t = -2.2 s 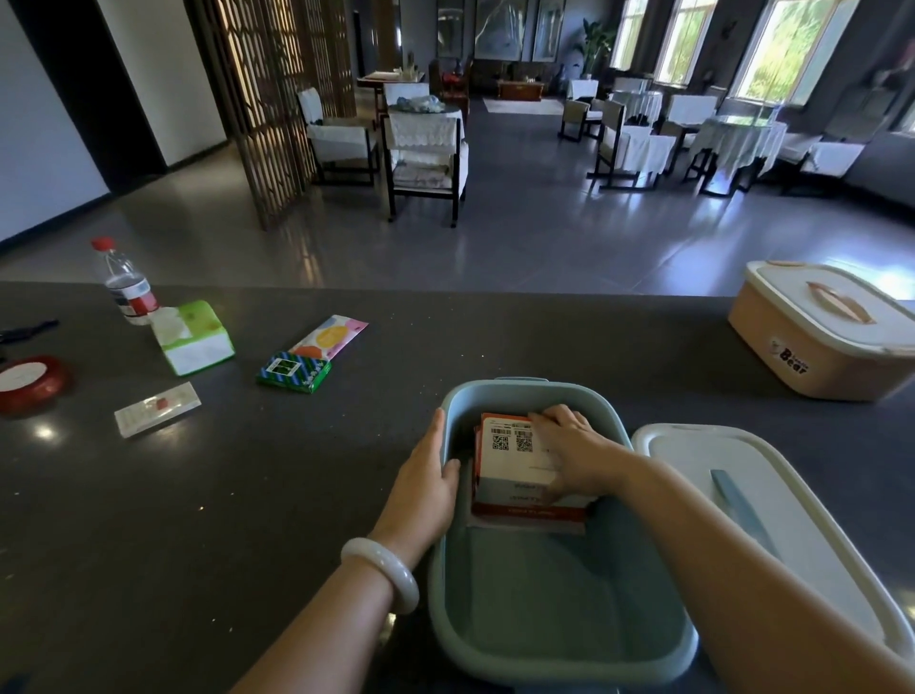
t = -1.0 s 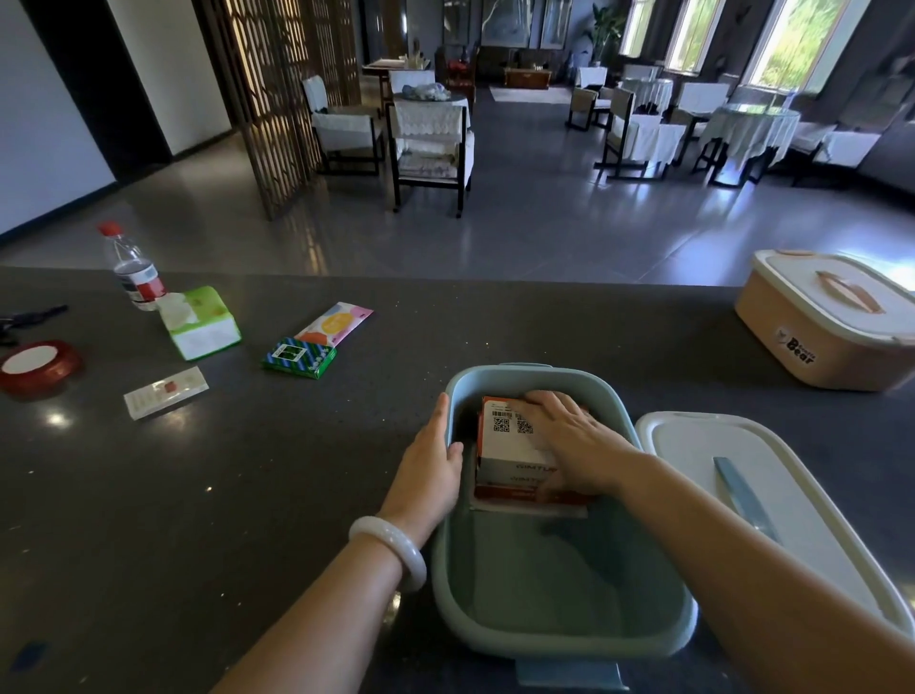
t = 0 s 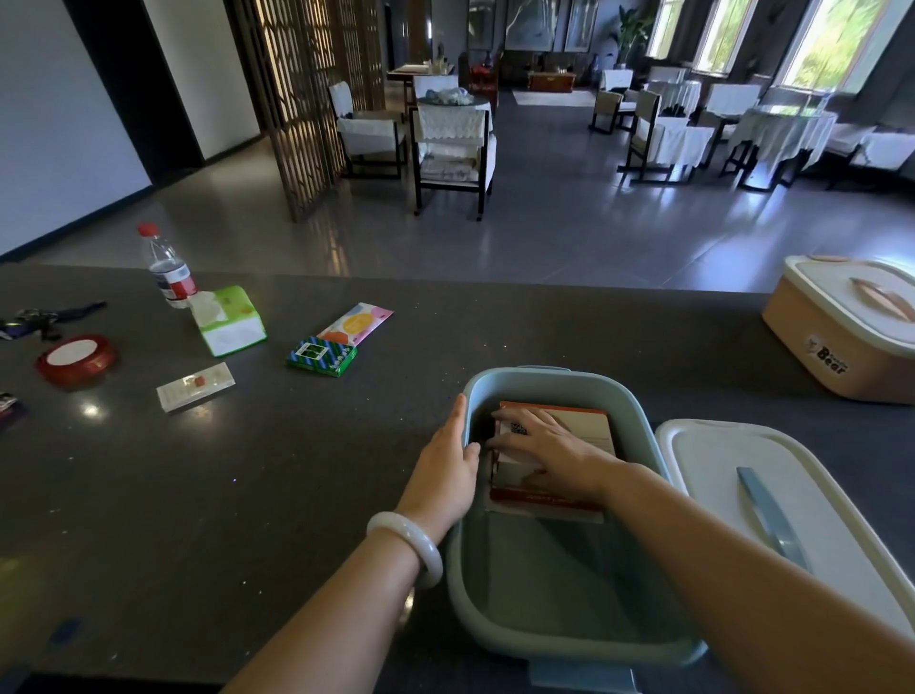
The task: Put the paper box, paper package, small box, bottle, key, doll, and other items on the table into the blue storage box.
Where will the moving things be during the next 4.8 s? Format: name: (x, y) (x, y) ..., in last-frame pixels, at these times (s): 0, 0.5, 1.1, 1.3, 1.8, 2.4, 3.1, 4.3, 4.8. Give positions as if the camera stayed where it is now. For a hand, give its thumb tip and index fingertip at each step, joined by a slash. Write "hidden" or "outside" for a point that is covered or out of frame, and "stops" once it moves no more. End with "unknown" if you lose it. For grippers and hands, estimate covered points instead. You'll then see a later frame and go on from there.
cream cigarette pack: (196, 386) (196, 386) (196, 386) (196, 386) (196, 386) (205, 371) (216, 389) (441, 382) (511, 422)
green and blue striped box: (322, 356) (322, 356) (322, 356) (322, 356) (322, 356) (303, 350) (307, 374) (550, 362) (573, 420)
left hand: (477, 440)/(461, 389) (476, 438)/(460, 387) (462, 423)/(437, 402) (411, 430)/(390, 406) (277, 429)/(260, 413) (214, 381)/(209, 369) (220, 389)/(207, 378) (437, 363)/(435, 354) (501, 404)/(496, 395)
right hand: (517, 480)/(482, 437) (521, 479)/(494, 406) (510, 414)/(499, 373) (451, 394)/(445, 357) (313, 403)/(317, 367) (301, 363)/(317, 330) (296, 381)/(318, 349) (550, 361)/(555, 358) (585, 417)/(597, 413)

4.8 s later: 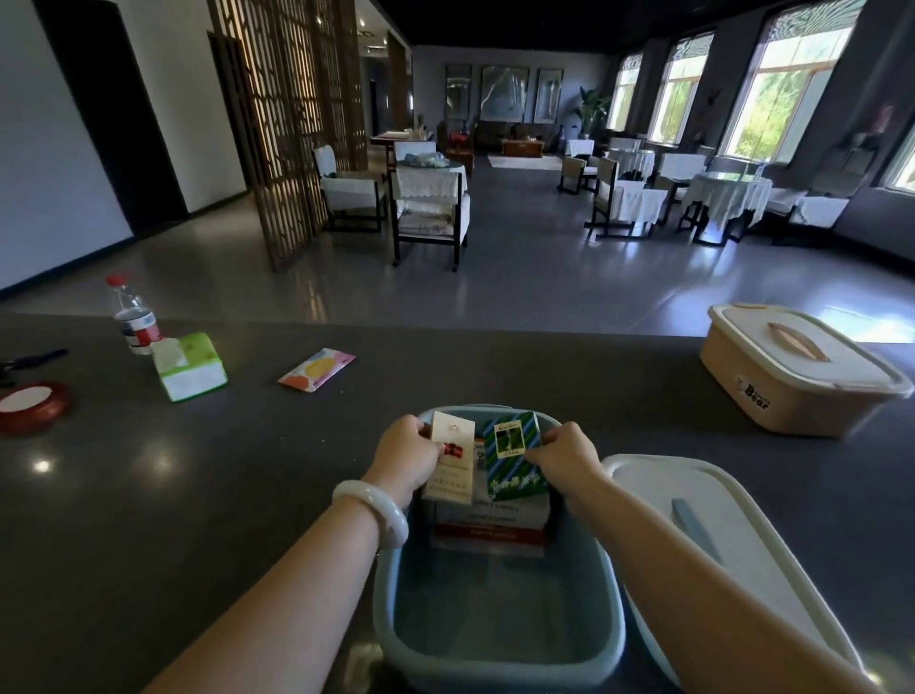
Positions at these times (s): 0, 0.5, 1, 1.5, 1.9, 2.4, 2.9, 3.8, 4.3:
green and blue striped box: (512, 455) (500, 470) (504, 468) (508, 471) (506, 467) stops
left hand: (441, 440)/(437, 432) (436, 443)/(429, 432) (445, 447)/(436, 423) (444, 450)/(433, 420) (453, 449)/(442, 418) (461, 450)/(455, 431) (473, 475)/(463, 432) (455, 474)/(457, 424) (455, 475)/(455, 424)
right hand: (520, 452)/(533, 448) (512, 468)/(533, 462) (515, 467)/(531, 450) (520, 468)/(535, 454) (496, 483)/(509, 437) stops

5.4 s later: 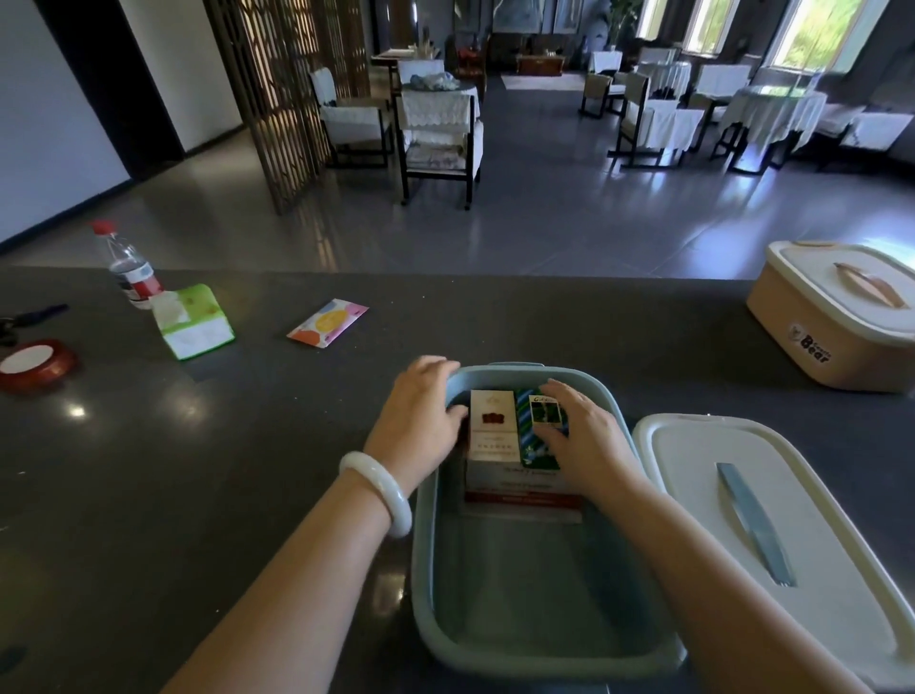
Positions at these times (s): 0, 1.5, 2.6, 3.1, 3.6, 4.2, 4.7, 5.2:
green tissue pack: (192, 321) (192, 321) (191, 364) (198, 365) (219, 369) (239, 368) (390, 362) (543, 458)
colorful flat paper packet: (327, 322) (327, 322) (299, 369) (318, 376) (331, 374) (362, 342) (531, 348) (647, 411)
left hand: (464, 406)/(458, 355) (208, 348)/(192, 309) (220, 406)/(224, 359) (236, 365)/(184, 342) (260, 399)/(214, 337) (274, 394)/(251, 331) (433, 415)/(393, 307) (556, 522)/(543, 390)
right hand: (537, 422)/(542, 379) (263, 344)/(296, 313) (277, 397)/(282, 378) (294, 391)/(344, 363) (318, 375)/(338, 366) (349, 347)/(360, 340) (523, 355)/(538, 352) (661, 414)/(675, 417)

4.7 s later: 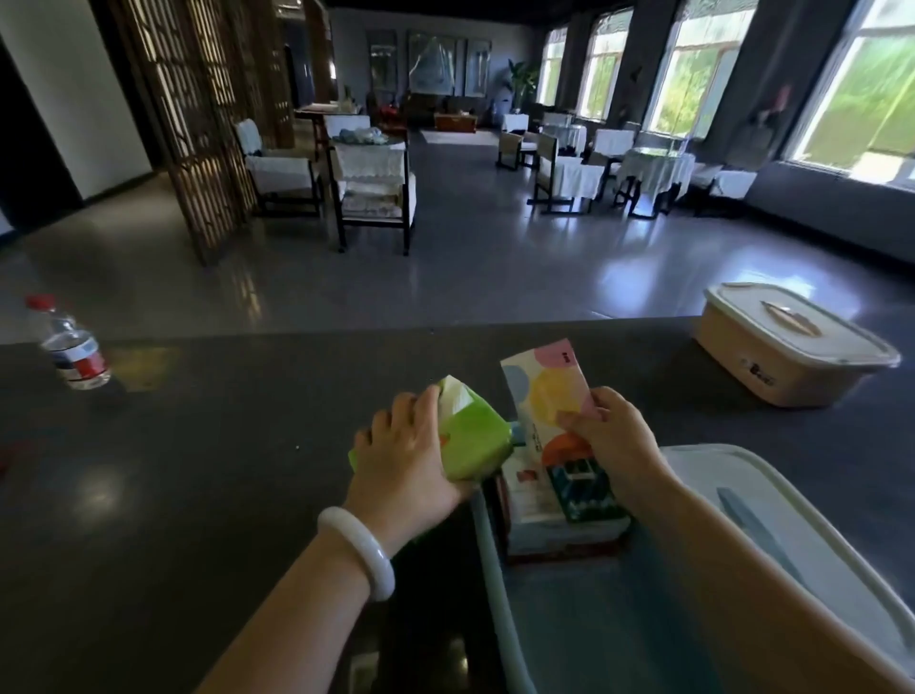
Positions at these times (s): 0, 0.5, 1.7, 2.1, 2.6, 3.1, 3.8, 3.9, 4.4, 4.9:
green tissue pack: (455, 436) (639, 521) (637, 601) (644, 601) (641, 603) (654, 604) (676, 651) stops
colorful flat paper packet: (552, 401) (677, 454) (666, 449) (665, 447) (666, 449) (665, 450) (617, 537) (616, 540) (615, 570) (624, 586)
left hand: (490, 484)/(434, 376) (633, 578)/(598, 446) (625, 662)/(614, 530) (625, 672)/(620, 525) (579, 627)/(617, 532) (587, 638)/(632, 526) (590, 501)/(545, 472) (592, 517)/(565, 496) (584, 557)/(564, 529) (586, 579)/(574, 548)
right hand: (557, 410)/(569, 406) (686, 453)/(700, 455) (675, 453)/(689, 457) (675, 454)/(690, 456) (673, 455)/(689, 455) (672, 456)/(689, 454) (629, 540)/(622, 513) (626, 542)/(617, 514) (633, 469)/(629, 464) (634, 472)/(624, 464)

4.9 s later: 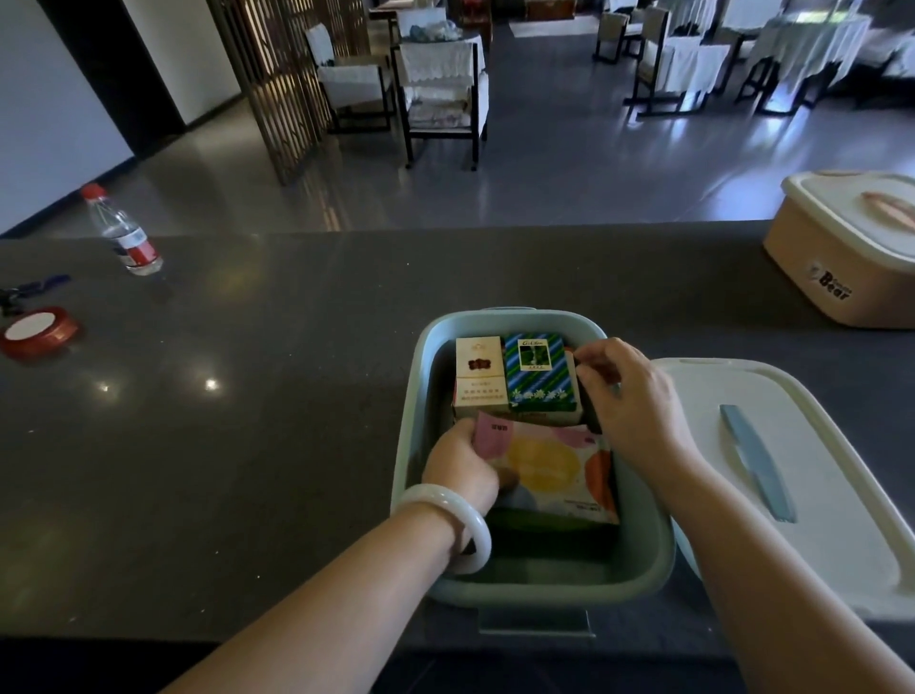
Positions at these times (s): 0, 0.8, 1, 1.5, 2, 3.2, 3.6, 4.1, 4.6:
left hand: (513, 460)/(507, 431) (489, 429)/(487, 426) (497, 428)/(486, 423) (503, 436)/(497, 409) (531, 476)/(515, 426) (362, 416)/(359, 386) (113, 453)/(128, 412) outside outside
right hand: (585, 362)/(577, 354) (586, 362)/(579, 354) (584, 365)/(577, 356) (577, 374)/(575, 359) (576, 377)/(574, 361) (436, 365)/(428, 343) (239, 386)/(231, 366) outside outside

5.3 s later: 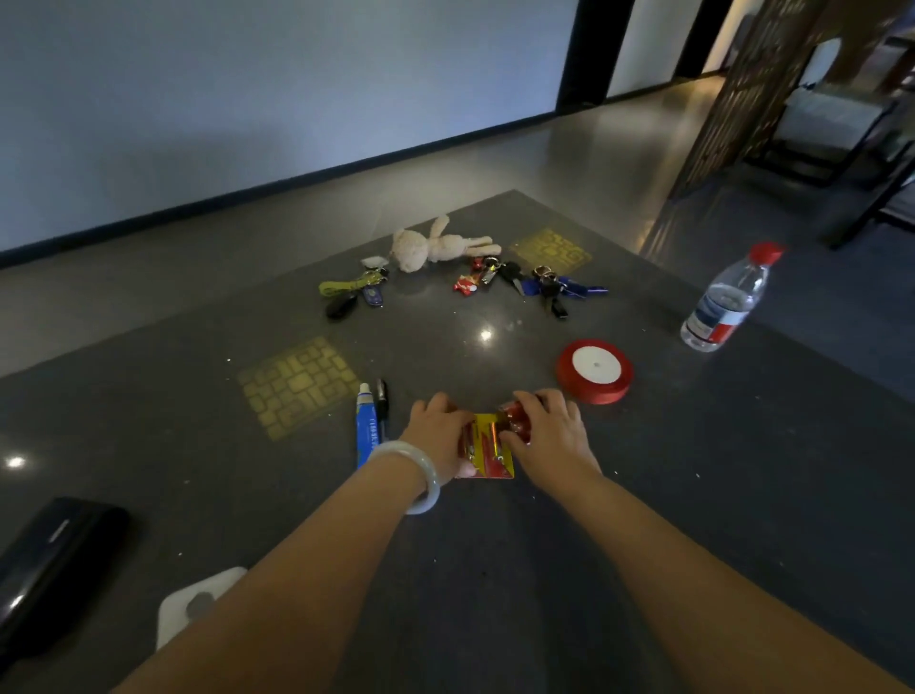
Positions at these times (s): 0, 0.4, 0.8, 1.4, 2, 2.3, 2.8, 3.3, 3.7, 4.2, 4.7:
yellow and red battery pack: (486, 446) (521, 520) (685, 682) hidden hidden hidden hidden hidden hidden hidden hidden
shiny red battery pack: (516, 421) (577, 550) outside hidden hidden hidden hidden hidden hidden hidden hidden
left hand: (475, 466)/(477, 420) (512, 535)/(501, 495) (665, 667)/(661, 638) unknown
right hand: (505, 426)/(518, 386) (561, 563)/(581, 502) outside/(811, 672) unknown

